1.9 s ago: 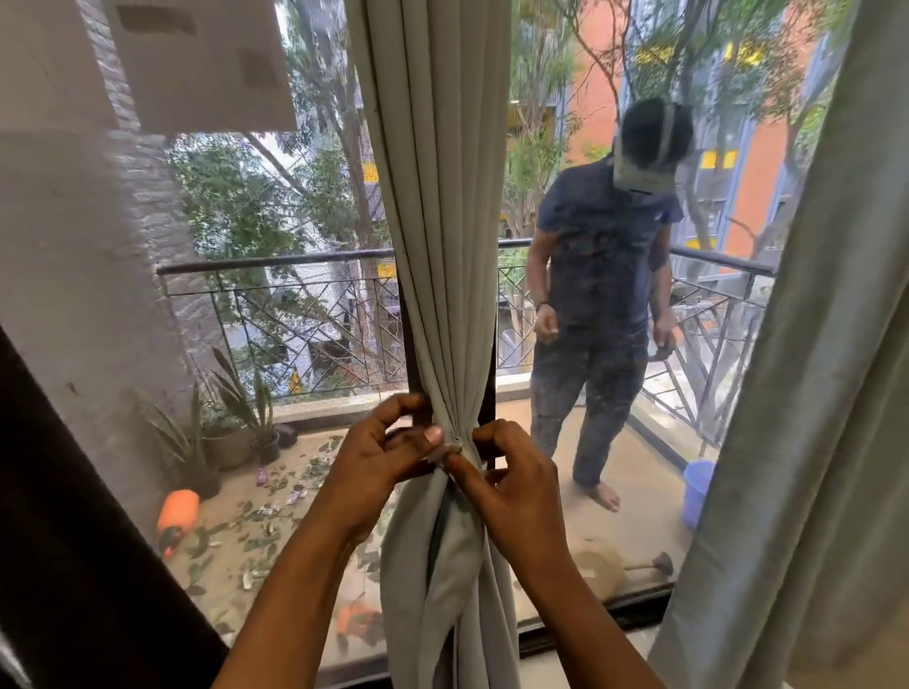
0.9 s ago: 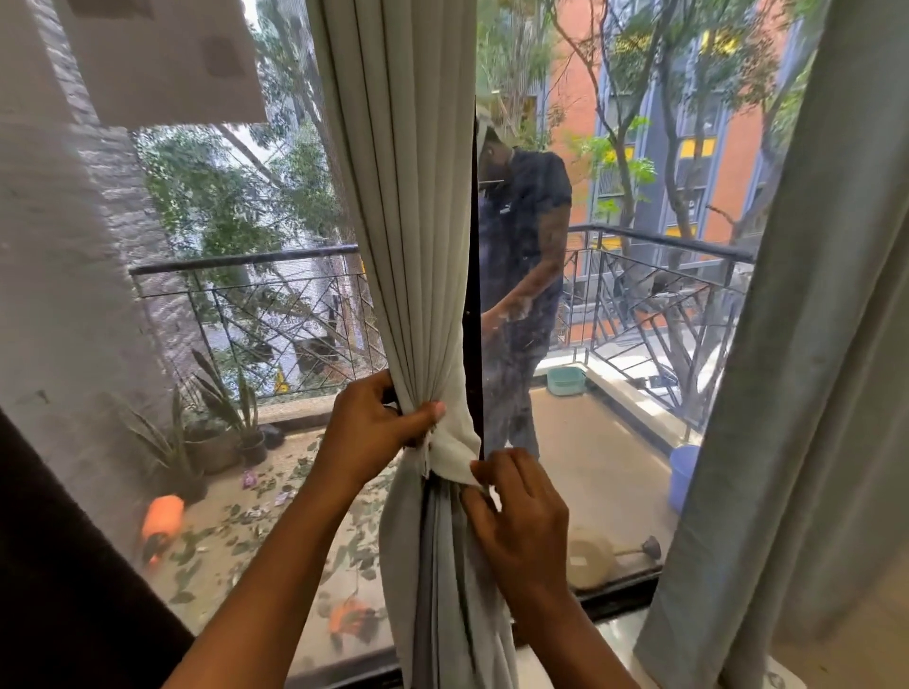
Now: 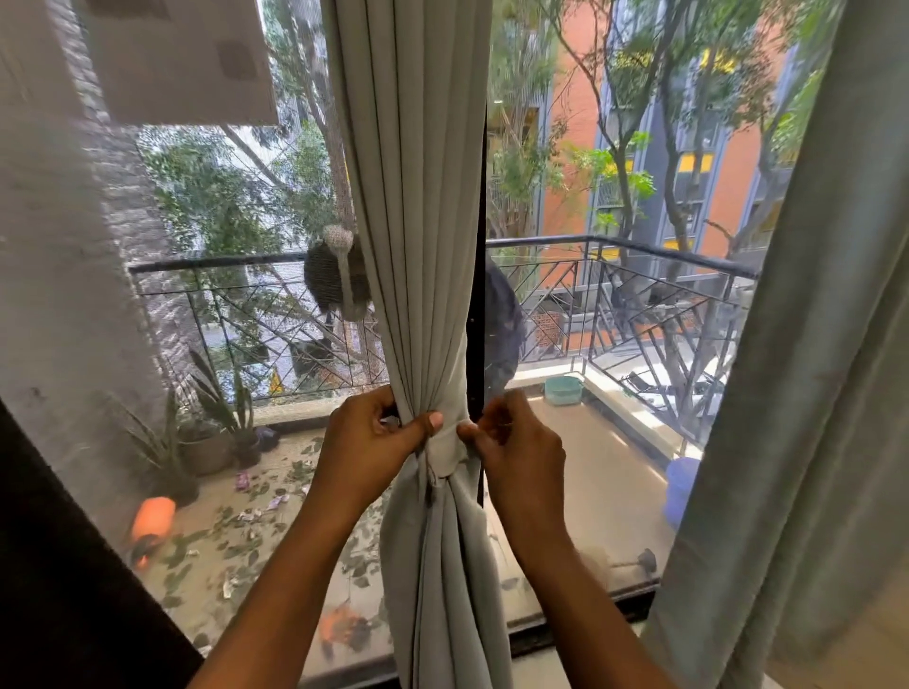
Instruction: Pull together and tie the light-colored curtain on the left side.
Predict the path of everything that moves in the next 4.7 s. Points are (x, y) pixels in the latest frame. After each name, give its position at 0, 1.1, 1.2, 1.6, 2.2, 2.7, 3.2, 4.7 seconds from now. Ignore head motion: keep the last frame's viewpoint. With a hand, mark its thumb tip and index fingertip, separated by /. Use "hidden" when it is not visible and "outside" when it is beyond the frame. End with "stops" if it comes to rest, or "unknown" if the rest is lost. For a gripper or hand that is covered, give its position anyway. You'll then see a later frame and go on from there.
pale grey-green curtain: (422, 327) (443, 329) (444, 326) (436, 325) (431, 327) (411, 324) (412, 317) (461, 291)
pale fabric tieback strap: (446, 452) (462, 453) (463, 457) (381, 506) (437, 540) (454, 431) (451, 401) (507, 362)
left hand: (446, 413)/(437, 392) (408, 471)/(410, 467) (400, 467)/(402, 472) (398, 469)/(391, 471) (398, 449)/(407, 429) (435, 482)/(389, 455) (446, 448)/(404, 423) (468, 418)/(450, 388)
right hand: (463, 419)/(481, 416) (433, 456)/(456, 444) (437, 462)/(456, 443) (437, 471)/(470, 415) (414, 501)/(428, 442) (459, 420)/(446, 425) (447, 403)/(431, 404) (535, 343)/(534, 345)

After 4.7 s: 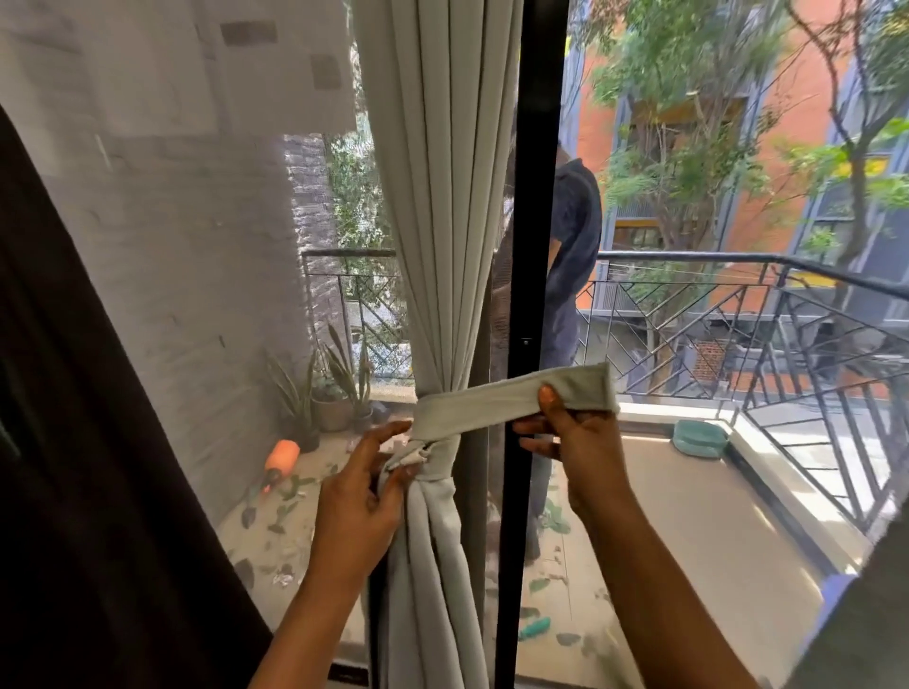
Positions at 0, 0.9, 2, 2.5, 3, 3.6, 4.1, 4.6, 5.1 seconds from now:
pale grey-green curtain: (445, 313) (440, 319) (447, 320) (451, 319) (455, 324) (468, 330) (480, 333) (462, 326) (445, 320)
pale fabric tieback strap: (490, 403) (445, 429) (452, 435) (440, 436) (470, 442) (482, 443) (497, 444) (462, 450) (433, 435)
left hand: (418, 459)/(409, 419) (430, 478)/(435, 451) (416, 429)/(396, 432) (405, 444)/(390, 449) (449, 472)/(449, 432) (449, 460)/(452, 453) (477, 443)/(476, 443) (455, 441)/(457, 434) (430, 390)/(430, 380)
right hand: (541, 388)/(537, 390) (415, 452)/(445, 414) (452, 443)/(479, 420) (445, 427)/(484, 412) (446, 452)/(499, 383) (466, 447)/(504, 446) (489, 449)/(506, 436) (452, 452)/(469, 438) (430, 448)/(439, 448)

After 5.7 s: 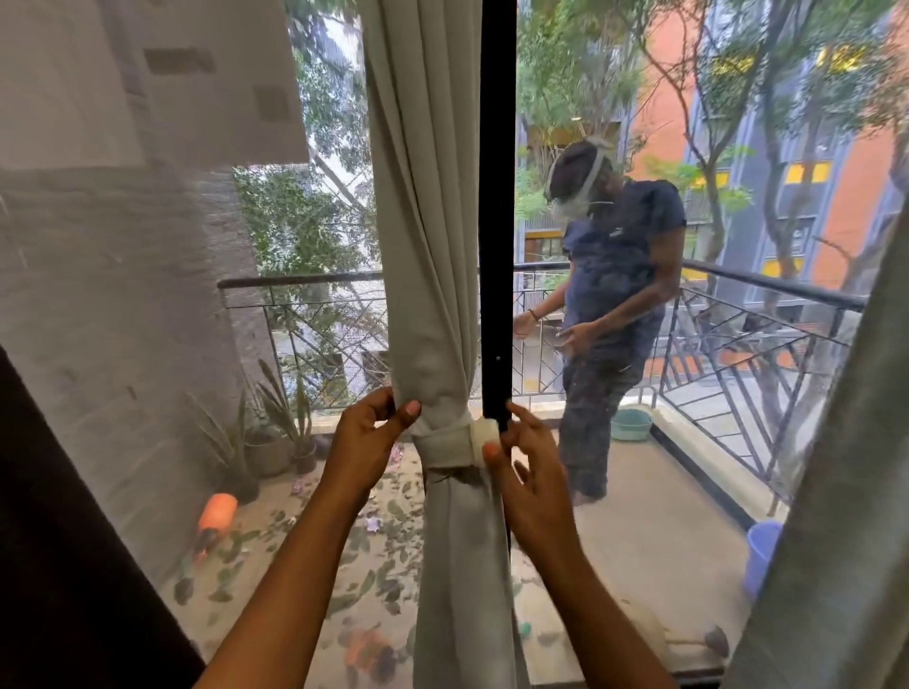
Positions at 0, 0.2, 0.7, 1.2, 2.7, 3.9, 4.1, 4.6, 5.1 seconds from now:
pale grey-green curtain: (433, 341) (429, 338) (419, 350) (406, 356) (395, 358) (382, 366) (366, 357) (381, 351) (368, 342)
pale fabric tieback strap: (454, 445) (456, 438) (444, 461) (436, 475) (415, 494) (420, 493) (408, 488) (415, 481) (404, 474)
left hand: (417, 404)/(422, 387) (440, 431)/(425, 383) (441, 448)/(440, 434) (428, 464)/(430, 453) (405, 492)/(440, 476) (415, 465)/(426, 472) (421, 460)/(426, 461) (432, 460)/(447, 449) (417, 459)/(412, 454)
right hand: (487, 436)/(484, 437) (479, 431)/(470, 431) (448, 464)/(449, 484) (433, 463)/(435, 468) (435, 496)/(425, 486) (440, 481)/(437, 477) (433, 463)/(430, 461) (425, 480)/(426, 467) (399, 483)/(408, 507)

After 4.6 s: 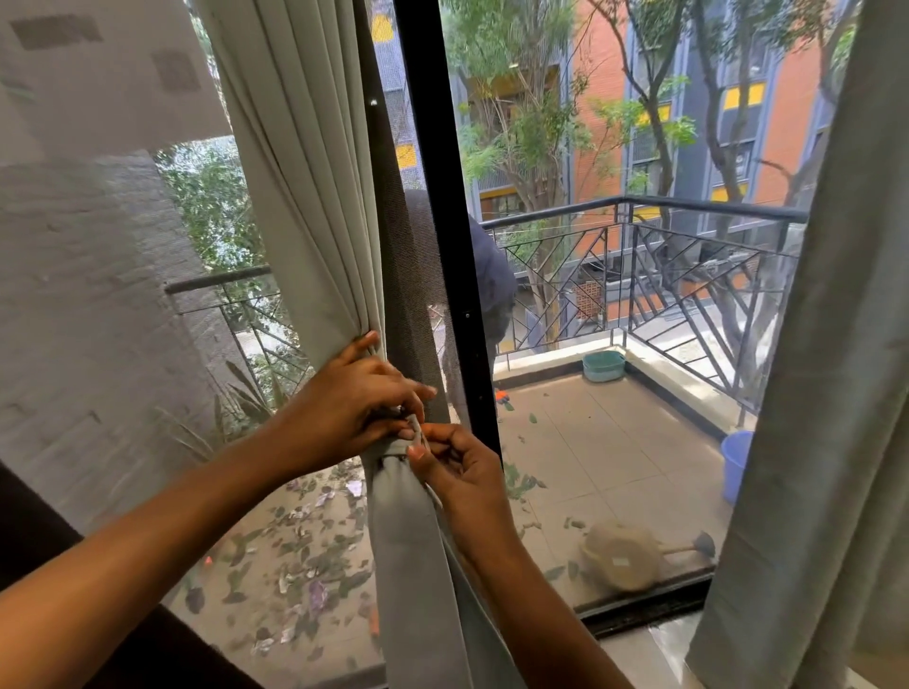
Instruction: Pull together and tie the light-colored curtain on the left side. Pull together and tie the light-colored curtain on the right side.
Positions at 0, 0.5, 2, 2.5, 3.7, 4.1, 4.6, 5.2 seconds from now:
pale grey-green curtain: (338, 313) (323, 307) (456, 298) hidden hidden hidden hidden hidden
pale fabric tieback strap: (399, 443) (388, 439) (442, 387) hidden hidden hidden hidden hidden
pale grey-green curtain: (831, 384) (831, 384) (831, 384) (831, 384) outside outside outside outside
left hand: (414, 420)/(427, 408) (399, 422)/(393, 419) (427, 440)/(434, 435) outside outside outside outside outside
right hand: (410, 441)/(410, 429) (385, 449)/(398, 470) (475, 468)/(471, 396) outside outside outside outside outside

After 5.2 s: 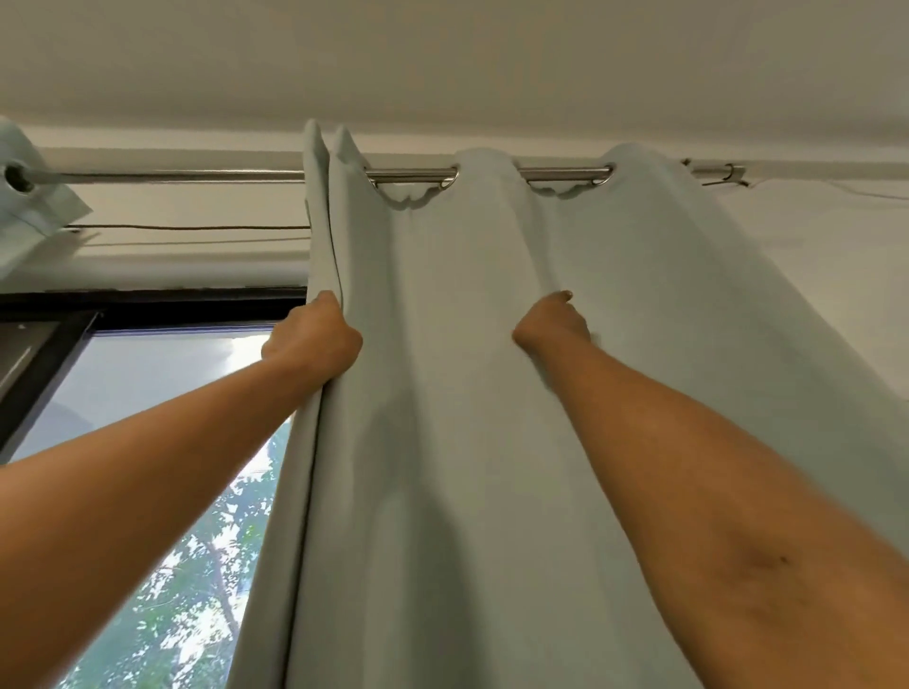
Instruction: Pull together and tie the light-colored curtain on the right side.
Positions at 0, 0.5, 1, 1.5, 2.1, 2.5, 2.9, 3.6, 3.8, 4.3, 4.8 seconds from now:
pale grey-green curtain: (497, 426) (342, 427) (425, 422) (284, 428) (466, 431) (530, 422) (377, 434) (350, 678) outside outside outside
left hand: (335, 334)/(329, 319) (281, 312)/(284, 313) (333, 345)/(312, 317) (288, 343)/(289, 328) (433, 310)/(438, 300) (481, 318)/(494, 308) (338, 313)/(342, 344) outside outside outside outside
right hand: (520, 330)/(567, 297) (306, 251)/(313, 254) (545, 263)/(587, 190) (285, 269)/(293, 264) (494, 332)/(494, 306) (514, 310)/(504, 299) (392, 341)/(424, 288) outside/(459, 615) outside outside outside

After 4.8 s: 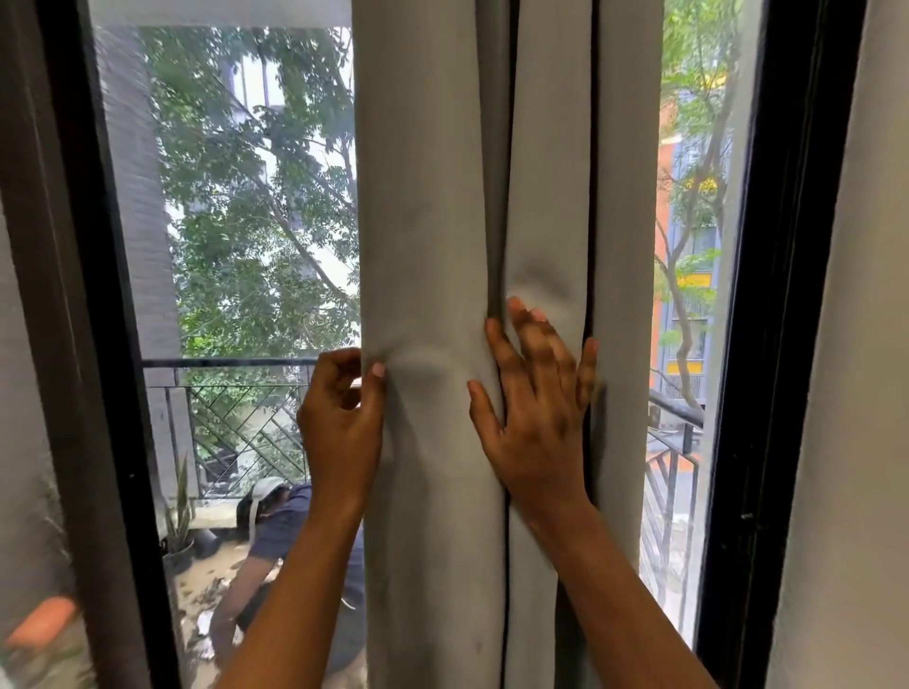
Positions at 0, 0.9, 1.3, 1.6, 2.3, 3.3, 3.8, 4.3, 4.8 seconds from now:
pale grey-green curtain: (497, 341) (485, 404) (495, 405) (481, 406) (505, 413) (571, 501) (597, 545) (570, 512) (518, 431)
left hand: (378, 366)/(369, 362) (323, 489)/(318, 444) (348, 493)/(339, 455) (319, 468)/(319, 451) (366, 481)/(361, 476) (488, 581)/(481, 578) (484, 637)/(494, 617) (450, 559)/(443, 553) (410, 506)/(405, 495)
right hand: (480, 371)/(496, 315) (346, 512)/(352, 456) (361, 523)/(363, 463) (355, 534)/(348, 503) (471, 510)/(481, 478) (525, 661)/(537, 575) outside/(521, 628) outside/(465, 622) (530, 491)/(548, 445)

